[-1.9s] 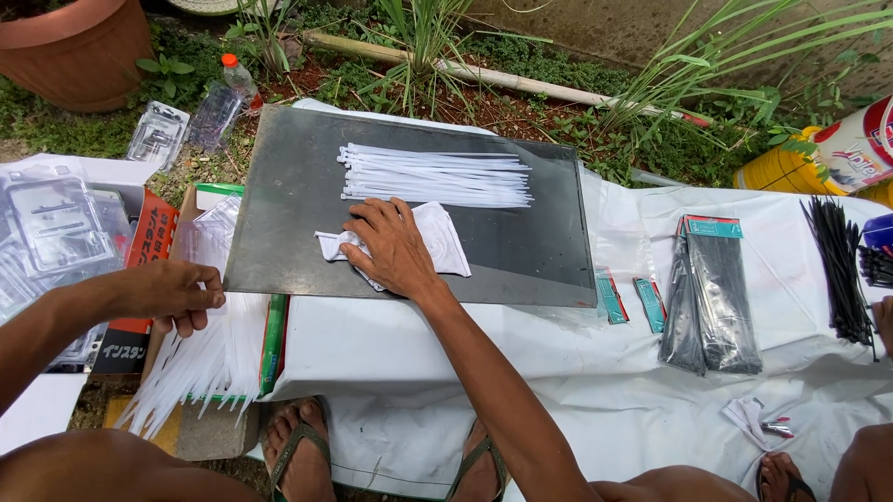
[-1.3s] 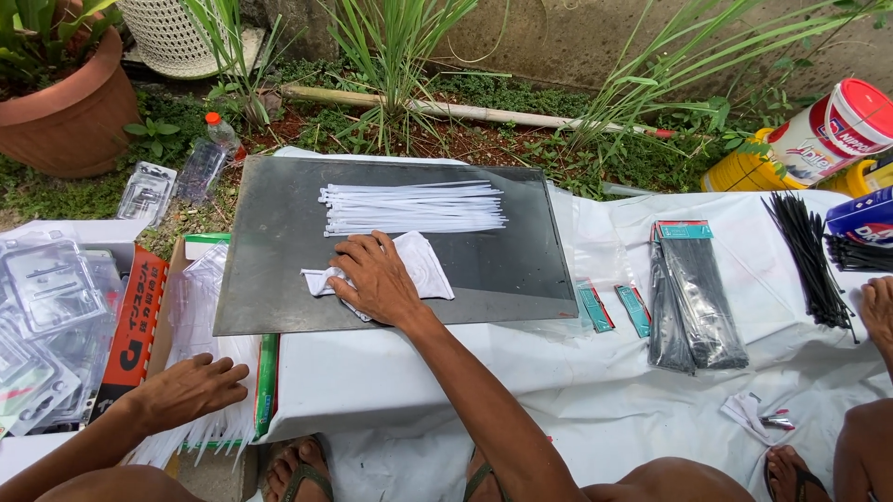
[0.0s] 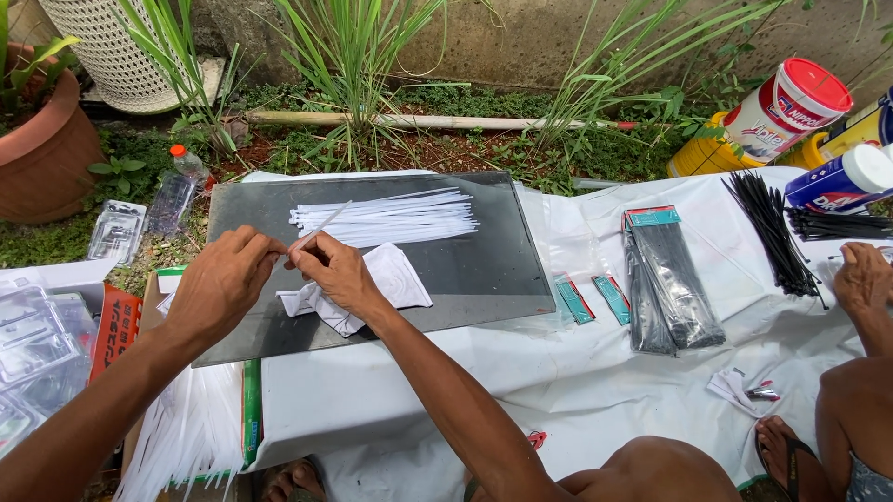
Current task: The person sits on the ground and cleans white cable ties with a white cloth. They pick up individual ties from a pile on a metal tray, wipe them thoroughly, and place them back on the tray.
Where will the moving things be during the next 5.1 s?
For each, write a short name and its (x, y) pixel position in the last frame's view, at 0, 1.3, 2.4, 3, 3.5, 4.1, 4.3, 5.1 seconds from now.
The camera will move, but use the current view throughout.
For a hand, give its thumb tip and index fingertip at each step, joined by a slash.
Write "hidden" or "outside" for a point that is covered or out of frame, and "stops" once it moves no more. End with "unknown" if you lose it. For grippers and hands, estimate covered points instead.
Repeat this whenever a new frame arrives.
white cloth: (374, 286) (374, 286) (289, 284) (307, 306) (321, 312) (321, 316) (320, 315) (309, 308)
white cable tie: (318, 230) (354, 227) (368, 244) (374, 271) (383, 266) (389, 273) (388, 272) (385, 280)
left hand: (277, 258)/(275, 256) (258, 276)/(264, 270) (284, 278)/(281, 273) (292, 277)/(292, 272) (299, 281)/(294, 281) (296, 289)/(288, 287) (296, 288)/(286, 287) (290, 285)/(279, 286)
right hand: (293, 252)/(290, 254) (379, 217)/(373, 225) (293, 267)/(296, 253) (306, 272)/(314, 268) (310, 273)/(325, 269) (306, 282)/(320, 276) (309, 281)/(324, 275) (300, 285)/(309, 274)

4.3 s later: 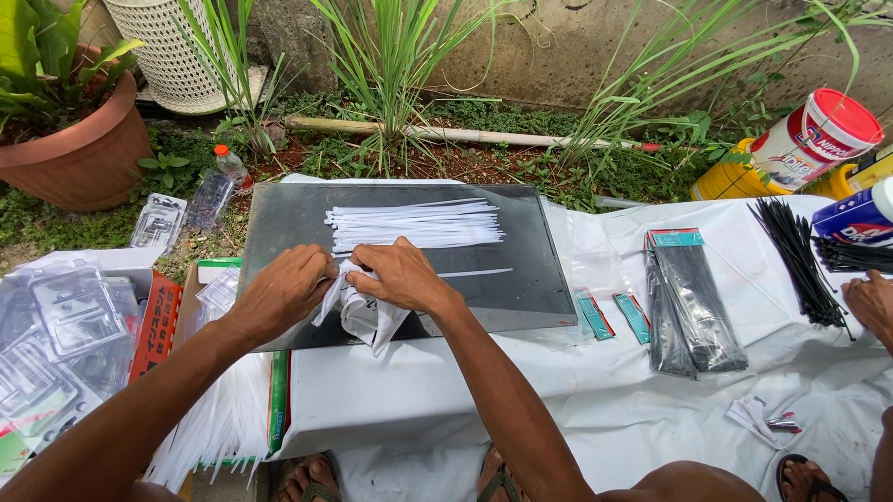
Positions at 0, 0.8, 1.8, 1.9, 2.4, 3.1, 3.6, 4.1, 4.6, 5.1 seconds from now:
white cloth: (363, 308) (353, 300) (348, 296) (348, 298) (346, 301) (349, 301) (350, 301) (354, 297) (375, 308) (379, 301)
right hand: (347, 278)/(361, 274) (339, 281)/(348, 272) (341, 272)/(349, 268) (340, 273)/(348, 269) (343, 278)/(350, 270) (341, 275)/(349, 268) (339, 276)/(348, 270) (350, 271)/(360, 271) (349, 281)/(367, 275) (368, 273)/(380, 274)

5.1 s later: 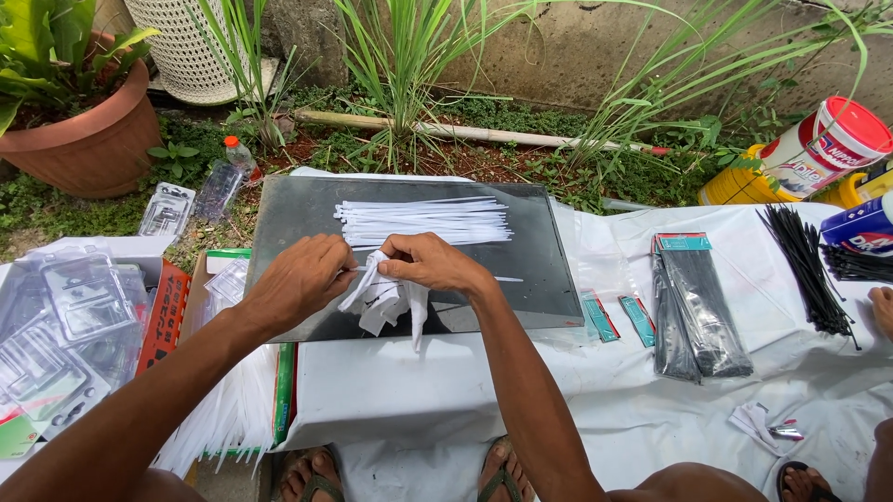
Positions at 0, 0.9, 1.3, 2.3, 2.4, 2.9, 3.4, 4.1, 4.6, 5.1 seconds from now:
white cloth: (388, 296) (423, 292) (465, 279) (472, 277) (472, 277) (470, 280) (470, 281) (362, 282) (375, 291) (389, 294)
white cable tie: (433, 273) (426, 266) (402, 252) (381, 227) (384, 227) (374, 210) (364, 191) (425, 258) (438, 270) (440, 282)
left hand: (349, 273)/(344, 271) (328, 274)/(320, 269) (304, 265)/(295, 262) (284, 246)/(278, 241) (285, 246)/(278, 238) (295, 236)/(290, 235) (297, 227)/(294, 235) (352, 243)/(351, 257) (353, 256)/(350, 261) (346, 269)/(344, 263)
right hand: (378, 268)/(390, 269) (405, 268)/(422, 265) (455, 253)/(469, 252) (503, 193)/(519, 205) (501, 197)/(517, 207) (464, 262)/(473, 260) (476, 264)/(481, 265) (353, 264)/(353, 233) (370, 264)/(381, 256) (378, 269)/(387, 268)

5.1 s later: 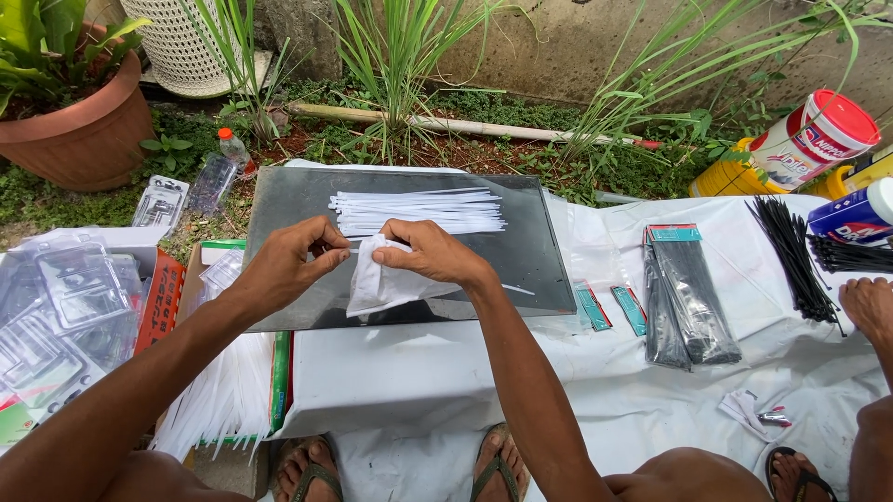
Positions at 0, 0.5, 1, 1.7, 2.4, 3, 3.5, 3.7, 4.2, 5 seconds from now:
white cloth: (385, 279) (379, 278) (375, 275) (451, 255) (448, 185) (352, 245) (382, 258) (373, 269) (427, 256) (478, 224)
white cable tie: (435, 268) (421, 255) (418, 258) (407, 233) (406, 181) (410, 236) (442, 258) (432, 263) (395, 239) (370, 178)
left hand: (342, 255)/(341, 249) (350, 267)/(350, 261) (338, 260)/(334, 254) (315, 249)/(306, 245) (322, 226)/(314, 219) (335, 227)/(331, 228) (343, 241)/(339, 244) (352, 247)/(349, 250) (296, 240)/(292, 242) (255, 202)/(248, 203)
right hand: (374, 254)/(383, 255) (367, 259)/(378, 256) (362, 258)/(372, 253) (440, 237)/(447, 234) (462, 169)/(456, 145) (350, 236)/(352, 217) (381, 246)/(381, 233) (366, 251)/(369, 244) (414, 235)/(419, 234) (490, 191)/(486, 190)

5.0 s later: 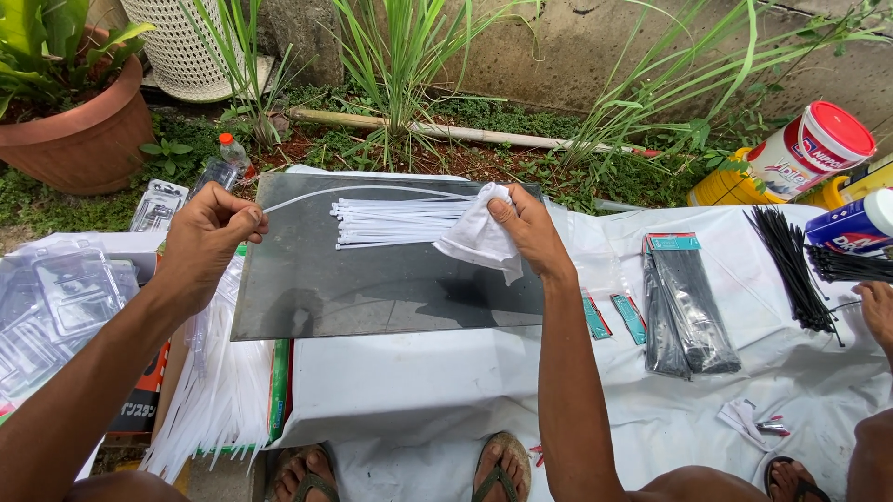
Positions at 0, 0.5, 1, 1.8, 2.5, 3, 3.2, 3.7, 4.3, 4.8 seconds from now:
white cloth: (481, 234) (456, 206) (371, 235) (376, 227) (355, 209) (441, 181) (468, 176) (365, 227) (426, 199) (422, 197)
white cable tie: (374, 187) (373, 133) (427, 153) (393, 134) (473, 147) (443, 188) (428, 197) (433, 156) (444, 187) (445, 184)
left hand: (258, 211)/(251, 211) (295, 203)/(289, 203) (347, 221)/(342, 224) (356, 230)/(353, 229) (356, 230)/(349, 232) (337, 237)/(331, 236) (320, 243)/(314, 241) (353, 241)/(345, 235) (351, 246)/(344, 237) (349, 248)/(343, 243)
right hand: (494, 201)/(490, 200) (488, 185)/(474, 176) (381, 203)/(372, 212) (386, 204)/(381, 198) (371, 216)/(370, 216) (461, 180)/(458, 181) (495, 174)/(488, 173) (382, 216)/(375, 213) (450, 190)/(440, 191) (444, 188)/(436, 188)

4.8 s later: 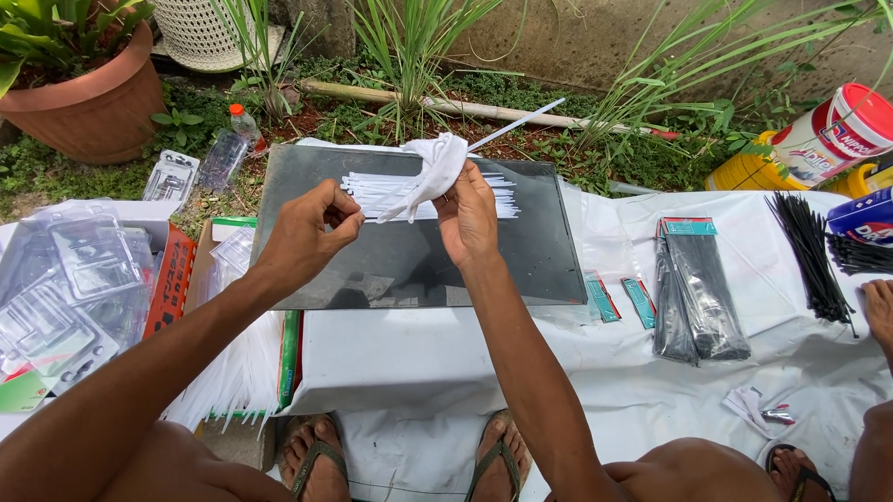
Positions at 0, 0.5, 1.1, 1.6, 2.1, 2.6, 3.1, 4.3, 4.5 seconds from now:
white cloth: (434, 170) (381, 203) (599, 151) (417, 281) (409, 287) stops
white cable tie: (458, 158) (432, 146) (448, 177) hidden hidden hidden hidden hidden hidden
left hand: (360, 220)/(353, 214) (364, 217)/(360, 222) (329, 207)/(324, 204) (376, 194)/(374, 192) (341, 188)/(338, 180) (242, 286)/(237, 301) (250, 323)/(249, 319) (200, 325)/(216, 320) (207, 322)/(218, 320)
right hand: (456, 161)/(449, 162) (398, 184)/(395, 186) (641, 157)/(619, 145) (403, 273)/(409, 264) (390, 284)/(395, 273) (395, 282)/(400, 274) (396, 279)/(401, 273) (393, 285)/(403, 274) (388, 286)/(398, 275)

